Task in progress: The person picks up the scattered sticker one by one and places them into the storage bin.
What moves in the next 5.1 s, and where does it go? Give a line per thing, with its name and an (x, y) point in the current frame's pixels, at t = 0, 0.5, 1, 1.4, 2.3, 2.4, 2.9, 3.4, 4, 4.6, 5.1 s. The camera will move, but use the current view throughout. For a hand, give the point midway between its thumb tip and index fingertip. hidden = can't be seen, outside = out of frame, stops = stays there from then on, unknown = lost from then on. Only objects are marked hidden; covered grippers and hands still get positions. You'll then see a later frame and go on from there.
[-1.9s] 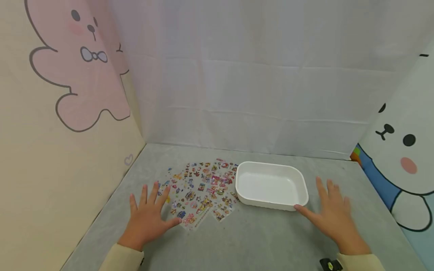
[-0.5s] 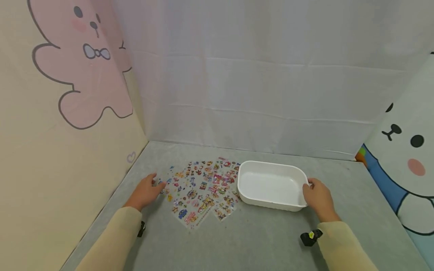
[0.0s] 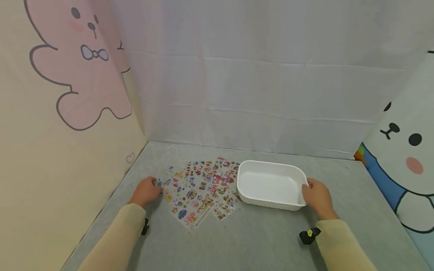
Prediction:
clear sticker sheet with sparse small stickers: (178, 178) (178, 178) (178, 178) (178, 177) (177, 177) (176, 176) (176, 173) (182, 167) (194, 161) (226, 164) (252, 165)
left hand: (157, 184) (154, 184) (153, 185) (156, 188) (154, 186) (155, 186) (157, 185) (165, 176) (179, 171) (212, 175) (236, 176)

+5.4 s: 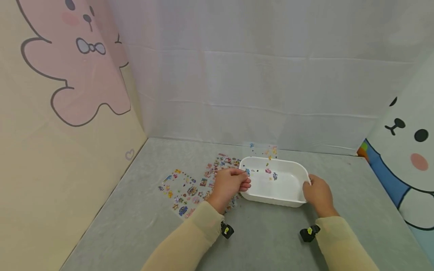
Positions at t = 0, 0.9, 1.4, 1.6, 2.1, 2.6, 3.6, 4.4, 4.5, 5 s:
clear sticker sheet with sparse small stickers: (262, 161) (267, 174) (262, 180) (263, 182) (272, 184) stops
left hand: (247, 174) (257, 181) (255, 181) (251, 178) (244, 180) (221, 178) (186, 173) (181, 175) stops

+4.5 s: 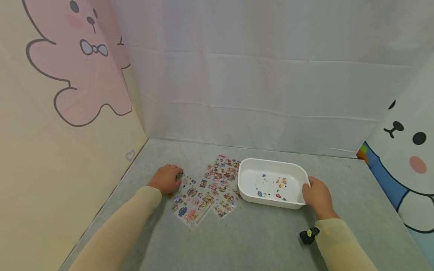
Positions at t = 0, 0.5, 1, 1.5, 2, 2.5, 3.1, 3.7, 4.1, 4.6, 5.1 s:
clear sticker sheet with blue and yellow stickers: (178, 184) (179, 184) (179, 183) (179, 183) (180, 183) (182, 181) (181, 179) (182, 174) (187, 168) (198, 164) (215, 169)
left hand: (181, 176) (179, 175) (178, 173) (179, 176) (176, 178) (175, 179) (175, 172) (174, 163) (178, 158) (187, 156) (205, 159)

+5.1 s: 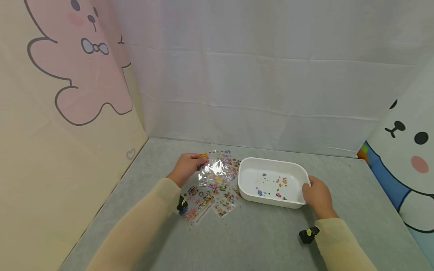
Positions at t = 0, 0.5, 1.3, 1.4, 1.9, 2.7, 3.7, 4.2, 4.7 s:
clear sticker sheet with blue and yellow stickers: (216, 168) (232, 170) (257, 170) (260, 170) (269, 174) (276, 187) stops
left hand: (206, 158) (222, 161) (245, 159) (248, 160) (258, 163) (253, 164) (221, 174) (198, 179) (196, 187)

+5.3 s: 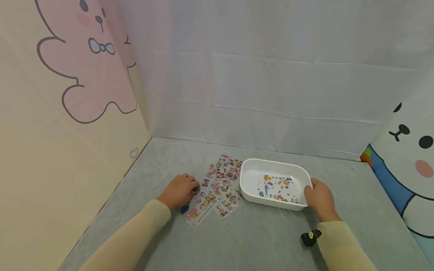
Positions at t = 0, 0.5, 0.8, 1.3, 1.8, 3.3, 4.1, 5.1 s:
clear sticker sheet with large cartoon stickers: (196, 202) (195, 203) (194, 202) (194, 201) (195, 201) (199, 198) (206, 184) (231, 182)
left hand: (196, 190) (196, 190) (197, 190) (198, 189) (196, 188) (192, 180) (196, 168) (220, 165)

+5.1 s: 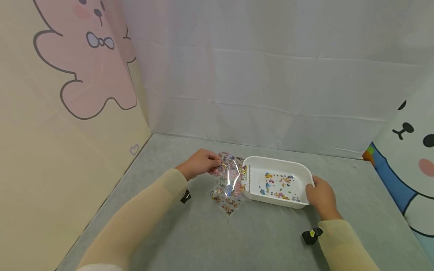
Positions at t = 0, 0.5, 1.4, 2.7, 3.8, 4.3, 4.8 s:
clear sticker sheet with large cartoon stickers: (232, 181) (248, 182) (269, 180) (271, 186) stops
left hand: (221, 162) (235, 166) (255, 162) (251, 160) (222, 158) (218, 158) (223, 158)

